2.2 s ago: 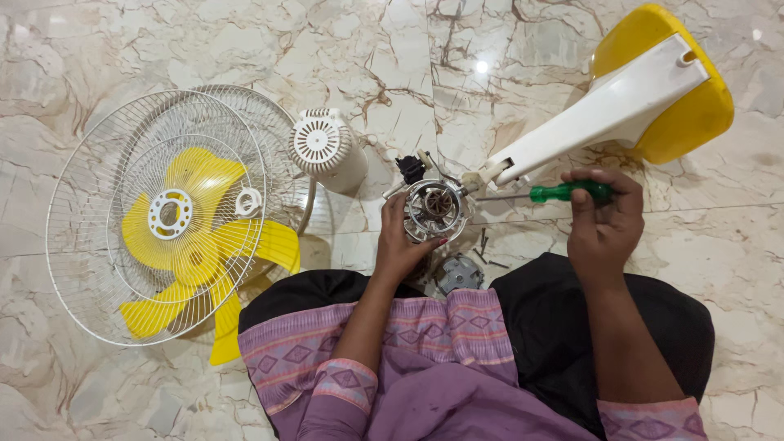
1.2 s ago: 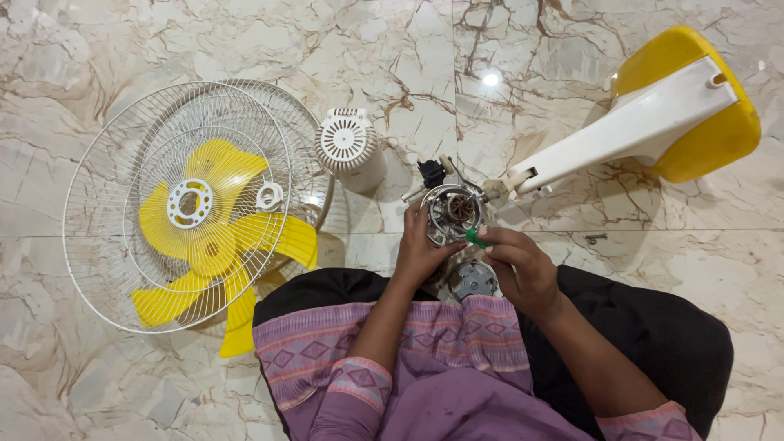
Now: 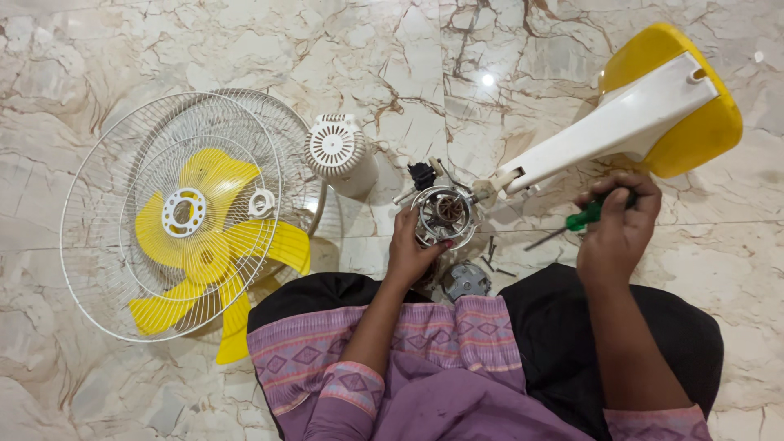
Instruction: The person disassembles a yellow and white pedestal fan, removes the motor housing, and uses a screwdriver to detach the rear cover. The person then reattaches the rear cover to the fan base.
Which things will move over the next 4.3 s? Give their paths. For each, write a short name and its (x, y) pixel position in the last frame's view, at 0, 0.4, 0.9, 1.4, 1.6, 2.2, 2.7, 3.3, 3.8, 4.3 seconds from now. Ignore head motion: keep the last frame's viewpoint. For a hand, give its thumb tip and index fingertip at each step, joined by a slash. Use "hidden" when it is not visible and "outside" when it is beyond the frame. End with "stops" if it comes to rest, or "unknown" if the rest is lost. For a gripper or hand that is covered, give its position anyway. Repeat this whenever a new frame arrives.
green-handled screwdriver: (578, 220) (543, 209) hidden hidden hidden (522, 246) stops
yellow and white fan stand: (632, 116) (632, 116) (632, 116) (632, 116) (632, 116) (643, 117) (644, 115) (675, 152) (673, 165) (681, 184)
fan motor with white vented plate: (443, 216) (437, 219) (435, 217) (432, 214) (432, 213) (440, 211) (447, 211) (460, 212) stops
left hand: (450, 244)/(421, 203) (428, 245)/(410, 210) (428, 240)/(405, 205) (430, 230)/(404, 203) (428, 231)/(409, 205) (438, 239)/(413, 202) (432, 234)/(419, 203) (437, 234)/(444, 225) (423, 235)/(435, 224) (430, 230)/(437, 224)
right hand: (619, 188)/(619, 182) (527, 208)/(536, 198) (506, 243)/(495, 235) (499, 245)/(490, 235) (491, 248)/(484, 236) (512, 206)/(521, 174) (511, 206)/(521, 174) (525, 202)/(528, 220) (531, 214)/(536, 219) (550, 197)/(543, 193)

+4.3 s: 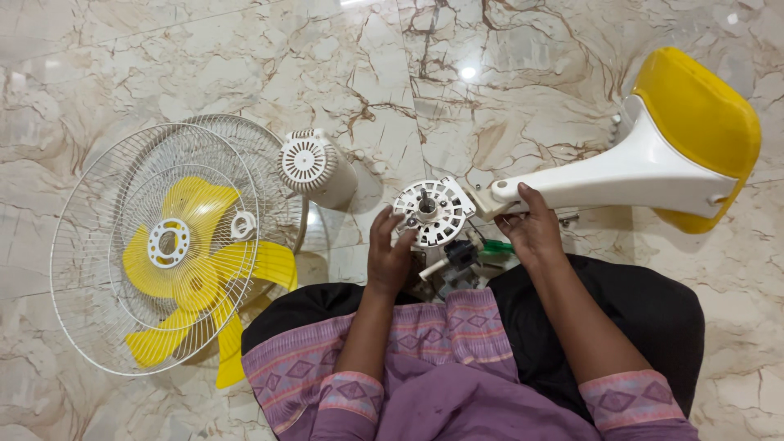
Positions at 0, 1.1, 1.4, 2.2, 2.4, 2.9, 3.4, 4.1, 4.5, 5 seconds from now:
green-handled screwdriver: (495, 247) (495, 247) (495, 247) (495, 247) (495, 247) (515, 226) (539, 200) (502, 191) (491, 187) (484, 188)
yellow and white fan stand: (649, 163) (641, 139) (642, 145) (615, 134) (616, 132) (599, 130) stops
left hand: (409, 235)/(413, 229) (426, 244)/(399, 192) (437, 256)/(403, 194) (430, 237)/(393, 202) (430, 236)/(403, 208) stops
right hand: (524, 189)/(519, 185) (526, 174)/(520, 174) (524, 180)/(517, 187) (494, 186)/(491, 183) (485, 198)/(497, 193) (500, 234)/(495, 222) (557, 183)/(558, 155) (545, 196)/(549, 202) (527, 187)/(532, 198) (518, 188)/(524, 200)

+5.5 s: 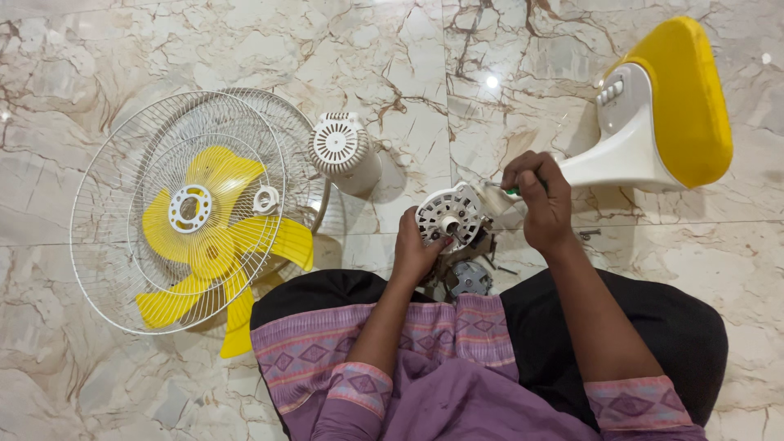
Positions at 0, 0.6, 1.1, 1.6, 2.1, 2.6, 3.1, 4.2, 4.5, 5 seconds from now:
green-handled screwdriver: (511, 190) (509, 170) (524, 172) (523, 171) (517, 178) (514, 176) hidden (518, 170) (517, 169) (535, 171)
right hand: (528, 173)/(520, 184) (518, 155)/(521, 146) (546, 156)/(543, 147) (543, 159)/(541, 150) (527, 171)/(527, 164) (525, 167)/(521, 165) (542, 176)/(534, 203) (533, 158)/(540, 147) (535, 157)/(528, 151) (589, 140)/(571, 146)

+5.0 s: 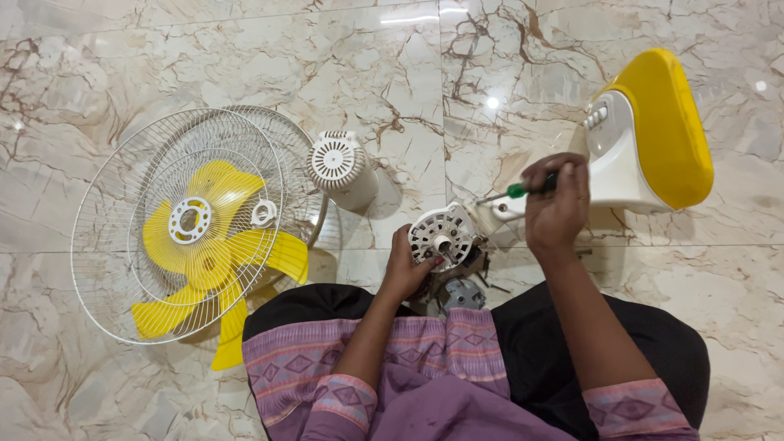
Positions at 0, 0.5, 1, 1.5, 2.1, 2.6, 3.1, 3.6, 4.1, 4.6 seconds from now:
green-handled screwdriver: (517, 190) (502, 194) (497, 194) (508, 197) (506, 201) (519, 204) (504, 189) (515, 191) (504, 192) (496, 187)
right hand: (567, 162)/(550, 168) (519, 171)/(521, 172) (515, 169)/(518, 169) (541, 165)/(541, 170) (538, 171)/(538, 178) (497, 192)/(509, 201) (499, 177)/(539, 167) (490, 187)/(531, 179) (498, 201)/(523, 185) (499, 199)/(490, 173)

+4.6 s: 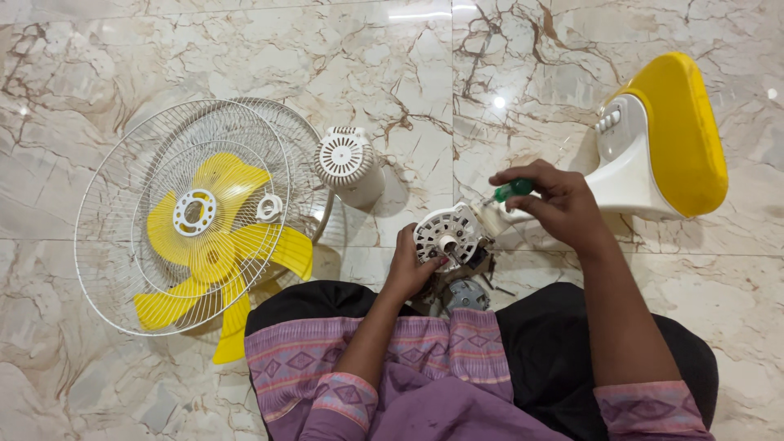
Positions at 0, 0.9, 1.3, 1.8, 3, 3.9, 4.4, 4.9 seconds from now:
green-handled screwdriver: (506, 191) (502, 193) (507, 185) (510, 185) (507, 194) (523, 200) (501, 203) (508, 193)
right hand: (508, 204)/(500, 177) (520, 197)/(509, 177) (521, 187)/(511, 161) (516, 176)/(525, 158) (507, 184)/(517, 176) (510, 198)/(520, 192) (520, 195)/(520, 211) (525, 183)/(523, 182)

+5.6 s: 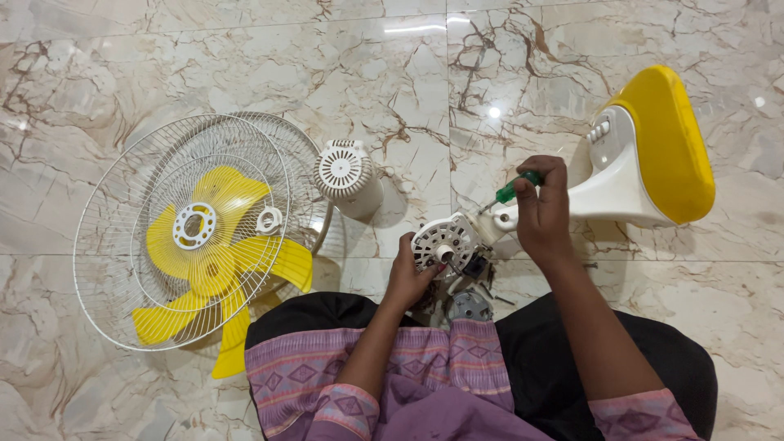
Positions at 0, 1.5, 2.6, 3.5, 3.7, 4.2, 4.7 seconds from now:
green-handled screwdriver: (507, 192) hidden (524, 284) stops
fan motor with white vented plate: (443, 246) (445, 247) (445, 246) (442, 244) (432, 235) (425, 233) (432, 232)
left hand: (440, 266)/(417, 234) (440, 267)/(417, 235) (440, 266)/(419, 234) (436, 260)/(420, 230) (416, 241)/(416, 231) (417, 242)/(406, 230) (424, 251)/(413, 242)
right hand: (518, 180)/(523, 170) (512, 244)/(510, 240) (485, 217)/(484, 210) (517, 241)/(514, 204) (514, 235)/(512, 204) (505, 233)/(505, 201) (501, 230)/(503, 202)

